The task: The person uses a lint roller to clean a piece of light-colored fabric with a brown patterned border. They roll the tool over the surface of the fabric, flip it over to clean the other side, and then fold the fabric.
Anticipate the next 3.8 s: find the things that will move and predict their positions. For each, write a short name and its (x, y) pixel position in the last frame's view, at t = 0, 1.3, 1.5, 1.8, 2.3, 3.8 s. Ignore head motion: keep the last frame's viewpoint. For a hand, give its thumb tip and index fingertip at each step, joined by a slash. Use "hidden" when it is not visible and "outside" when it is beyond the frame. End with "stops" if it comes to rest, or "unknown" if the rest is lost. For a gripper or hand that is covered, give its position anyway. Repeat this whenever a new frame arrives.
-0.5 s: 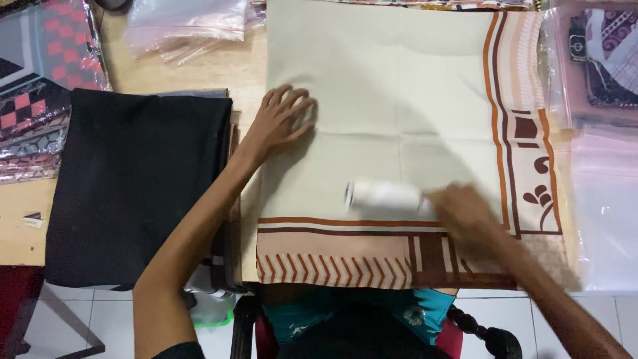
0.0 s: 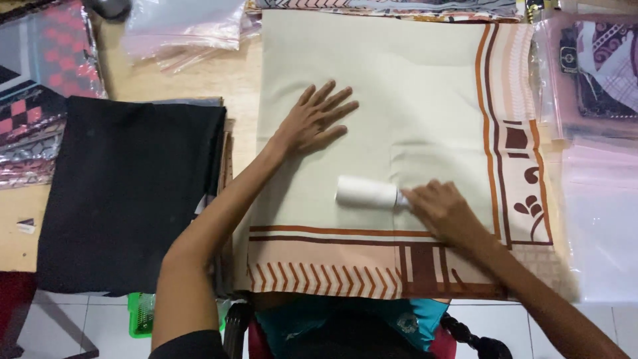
white lint roller: (372, 193) (372, 314) (372, 246) (321, 169) (323, 322) (296, 238)
left hand: (347, 129)/(359, 104) (346, 130)/(359, 105) (337, 122)/(347, 92) (310, 123)/(320, 101) stops
right hand: (412, 209)/(408, 199) (420, 312)/(402, 296) (422, 253)/(404, 240) (358, 181)/(352, 169) (362, 312)/(358, 303) (335, 249)/(337, 243)

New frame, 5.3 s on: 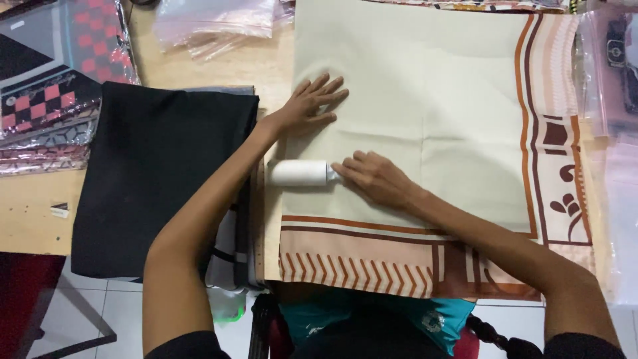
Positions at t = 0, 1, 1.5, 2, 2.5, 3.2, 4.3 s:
white lint roller: (304, 173) (418, 151) (415, 165) (418, 292) (475, 243) (452, 29) (630, 175)
cream fabric with brown patterned border: (431, 150) (431, 150) (431, 150) (431, 150) (425, 151) (435, 155) (472, 236)
left hand: (339, 118)/(350, 91) (368, 177)/(366, 130) (397, 118)/(413, 98) (395, 122)/(411, 100) (324, 20)/outside (363, 32)/(354, 35) (518, 253)/(511, 231)
right hand: (343, 182)/(341, 177) (458, 165)/(449, 151) (455, 178)/(447, 163) (466, 292)/(451, 278) (494, 270)/(492, 240) (423, 85)/(432, 90) (573, 274)/(568, 251)

